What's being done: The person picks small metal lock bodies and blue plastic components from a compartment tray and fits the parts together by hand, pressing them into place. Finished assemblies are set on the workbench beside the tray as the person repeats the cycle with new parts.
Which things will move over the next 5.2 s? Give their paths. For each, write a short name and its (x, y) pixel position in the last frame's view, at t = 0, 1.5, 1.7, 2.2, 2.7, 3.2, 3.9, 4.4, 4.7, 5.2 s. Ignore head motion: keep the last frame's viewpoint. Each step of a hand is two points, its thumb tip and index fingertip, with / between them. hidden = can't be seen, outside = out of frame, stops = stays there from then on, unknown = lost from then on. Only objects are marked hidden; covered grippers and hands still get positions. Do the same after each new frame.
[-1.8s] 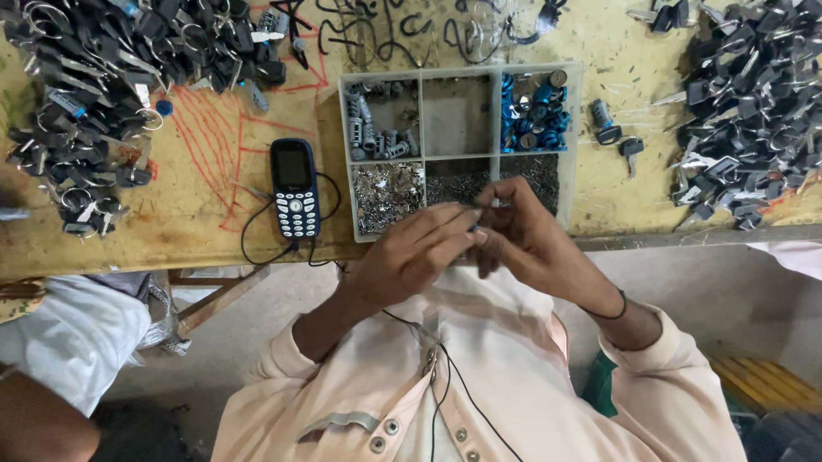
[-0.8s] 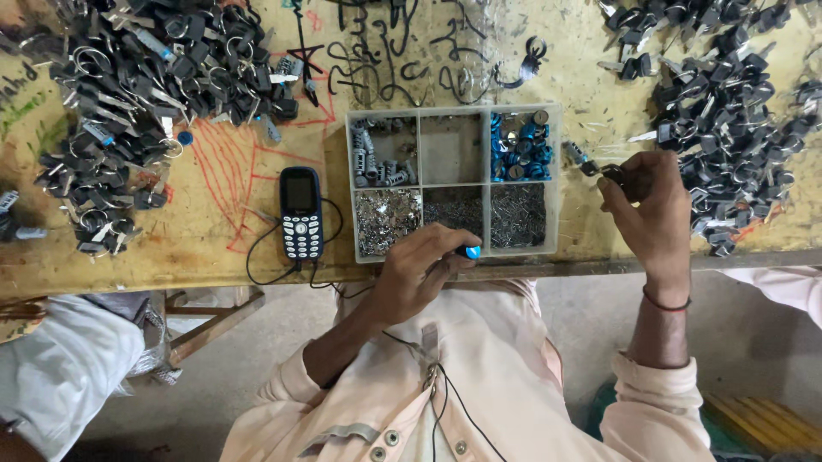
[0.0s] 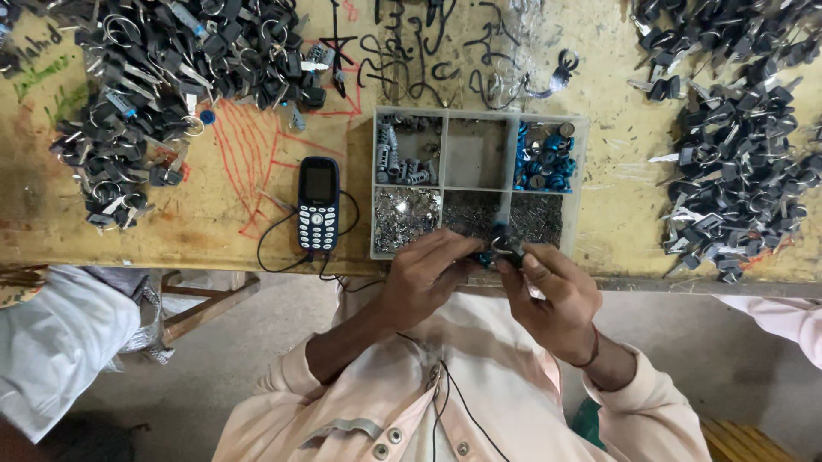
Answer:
black keys on a ring with a grey lock cylinder: (505, 246) (529, 269) hidden hidden hidden hidden hidden hidden hidden hidden
grey lock cylinder with blue cap: (480, 258) (492, 274) hidden hidden hidden hidden hidden hidden hidden hidden
left hand: (471, 268)/(480, 244) (461, 268)/(463, 217) (423, 243)/(419, 228) (419, 246)/(411, 236) (447, 241)/(446, 229) (466, 240)/(470, 228) (459, 241)/(466, 230) (464, 246)/(471, 234) (467, 252)/(474, 237) (469, 262)/(471, 257)
right hand: (504, 263)/(534, 261) (517, 271)/(515, 208) (508, 210)/(529, 178) (469, 244)/(479, 235) (482, 236)/(486, 222) (487, 236)/(482, 238) (493, 236)/(491, 228) (488, 245)/(486, 237) (486, 252)/(487, 243) (487, 261)/(490, 237)

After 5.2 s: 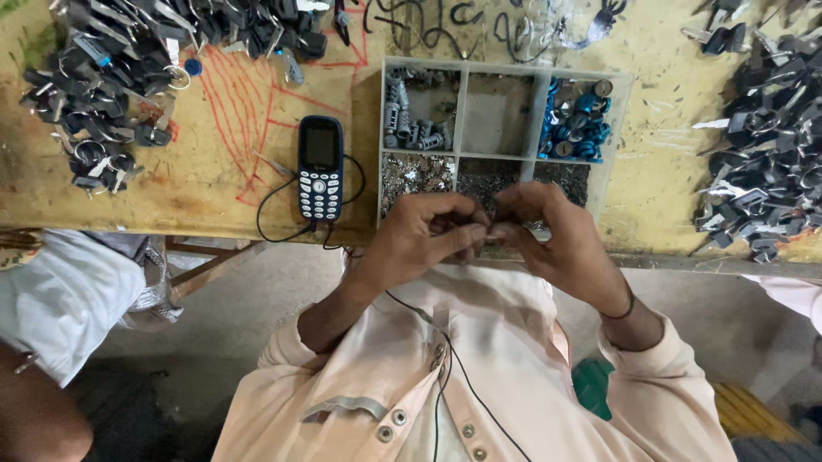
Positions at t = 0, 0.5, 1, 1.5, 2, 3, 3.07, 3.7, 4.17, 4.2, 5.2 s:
grey lock cylinder: hidden hidden hidden hidden hidden hidden hidden hidden (516, 207) (517, 206) (495, 217)
left hand: (483, 233)/(486, 226) (485, 225)/(486, 217) (485, 215)/(492, 208) (484, 222)/(487, 213) (462, 229)/(470, 222) (465, 221)/(472, 217) (465, 221)/(472, 216) (471, 220)/(477, 215) (489, 236)/(493, 229) (486, 234)/(491, 227) (495, 222)/(484, 215)
right hand: (503, 232)/(507, 206) (555, 214)/(567, 208) (504, 223)/(514, 211) (506, 222)/(511, 212) (465, 147)/(466, 133) (450, 95)/(459, 75) (471, 99)/(476, 84) (453, 97)/(460, 88) (526, 217)/(518, 192) (525, 219)/(516, 192) (518, 226)/(497, 195)

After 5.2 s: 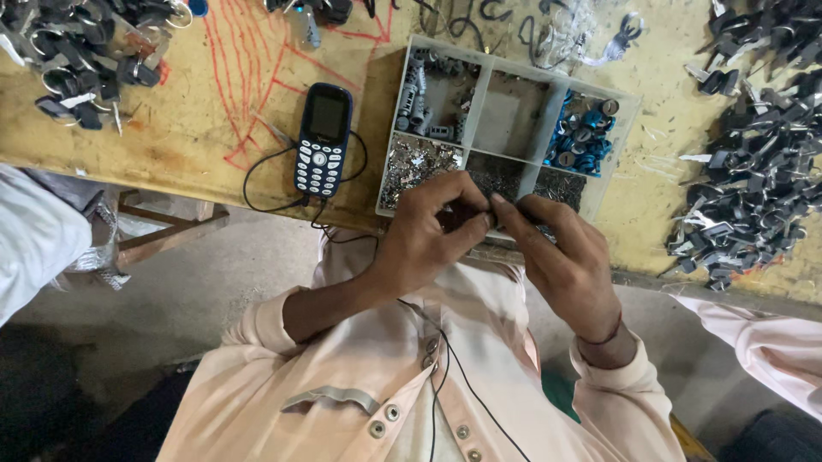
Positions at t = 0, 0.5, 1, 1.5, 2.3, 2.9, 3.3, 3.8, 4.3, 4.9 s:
grey lock cylinder: (492, 218) (476, 215) (496, 192) (495, 204) (487, 206) (494, 202) (488, 208) (483, 215) (477, 220) (474, 222)
blue lock cap: hidden hidden (593, 121) (572, 147) (536, 192) (501, 200) (495, 207) (488, 214) (481, 221) (478, 223)
pair of black keys on a ring: (718, 82) (718, 82) (718, 82) (718, 82) (718, 82) (718, 82) (718, 82) (718, 82) (689, 149) (652, 234)
left hand: (491, 223)/(480, 215) (469, 221)/(471, 201) (480, 214)/(486, 208) (461, 232)/(492, 219) (458, 218)/(487, 204) (473, 223)/(486, 207) (470, 231)/(479, 222) (474, 262)/(494, 238) (468, 224)/(485, 207) (465, 226)/(484, 210)
right hand: (512, 230)/(499, 196) (588, 112)/(598, 118) (608, 117)/(612, 119) (513, 204)/(507, 188) (542, 204)/(537, 173) (511, 218)/(506, 189) (512, 224)/(502, 202) (477, 260)/(481, 209) (708, 98)/(715, 101) (646, 214)/(657, 211)

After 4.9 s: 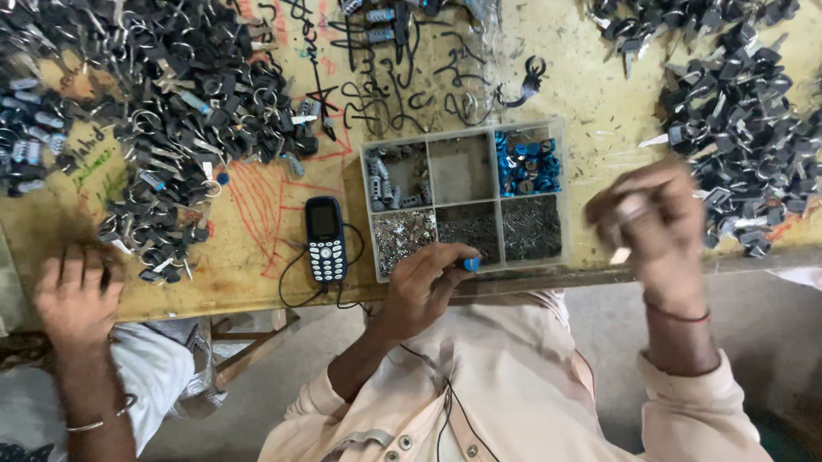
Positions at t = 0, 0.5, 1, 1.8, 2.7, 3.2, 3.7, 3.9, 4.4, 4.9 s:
grey lock cylinder: (467, 264) (472, 255) (480, 270) (594, 156) (595, 162) stops
blue lock cap: (471, 264) (477, 255) (486, 268) hidden (599, 170) stops
pair of black keys on a ring: (625, 225) (490, 242) (489, 260) hidden (615, 185) stops
left hand: (465, 269)/(472, 251) (462, 261)/(468, 240) (479, 279)/(479, 260) (435, 251)/(429, 236) (418, 248)/(415, 240) (444, 250)/(438, 232) (463, 248)/(466, 235) (469, 249)/(472, 238) (473, 259)/(476, 250) (477, 260)/(479, 251)
right hand: (620, 208)/(629, 201) (505, 244)/(487, 209) (509, 272)/(475, 228) (594, 187)/(611, 156) (475, 237)/(476, 226) (482, 241)/(480, 236) (482, 239)/(479, 239) (487, 245)/(483, 245) (489, 249)/(493, 233) (543, 233)/(547, 221)

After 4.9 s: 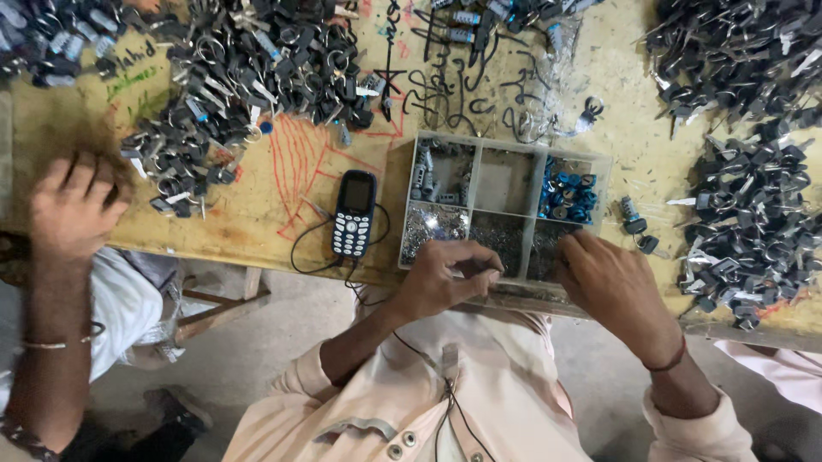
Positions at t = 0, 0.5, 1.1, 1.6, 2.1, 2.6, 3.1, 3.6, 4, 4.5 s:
left hand: (493, 276)/(495, 267) (497, 276)/(499, 267) (496, 277)/(502, 269) (491, 275)/(496, 267) (482, 285)/(492, 279) (472, 273)/(478, 270) (483, 272)/(480, 271) (481, 277)/(475, 276) (479, 278)/(480, 262) (486, 283)/(494, 270)
right hand: (558, 266)/(564, 255) (540, 266)/(542, 257) (515, 278)/(517, 275) (510, 279)/(514, 274) (502, 282)/(501, 264) (476, 200)/(475, 190) (509, 268)/(498, 247) (517, 293)/(495, 262) (508, 272)/(506, 250) (590, 201)/(588, 193)

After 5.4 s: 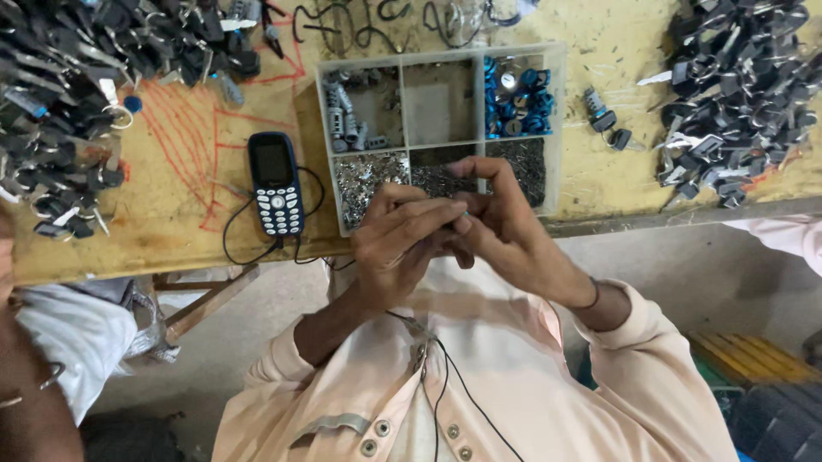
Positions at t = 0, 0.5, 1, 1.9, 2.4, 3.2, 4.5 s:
grey lock cylinder: (595, 103) (598, 107) (434, 181) (461, 178) (485, 214) (533, 283) hidden
blue lock cap: (598, 112) (600, 118) (442, 184) (465, 184) (486, 213) (526, 268) hidden
pair of black keys on a ring: (611, 130) (616, 136) (467, 196) (473, 206) (447, 193) (510, 253) hidden
grey lock cylinder: (453, 215) (456, 216) (439, 222) (450, 214) (438, 215) (461, 235) hidden
blue lock cap: (492, 164) (461, 216) (459, 214) (456, 212) (444, 215) (469, 238) hidden
left hand: (451, 234)/(455, 204) (455, 222)/(454, 199) (439, 222)/(443, 198) (455, 225)/(457, 189) (449, 225)/(440, 199) (450, 252)/(447, 238) (376, 198)/(374, 188)
right hand: (460, 223)/(457, 174) (626, 147)/(647, 131) (477, 211)/(514, 186) (500, 203)/(503, 193) (466, 240)/(460, 191) (512, 268)/(490, 197) (457, 197)/(461, 193)

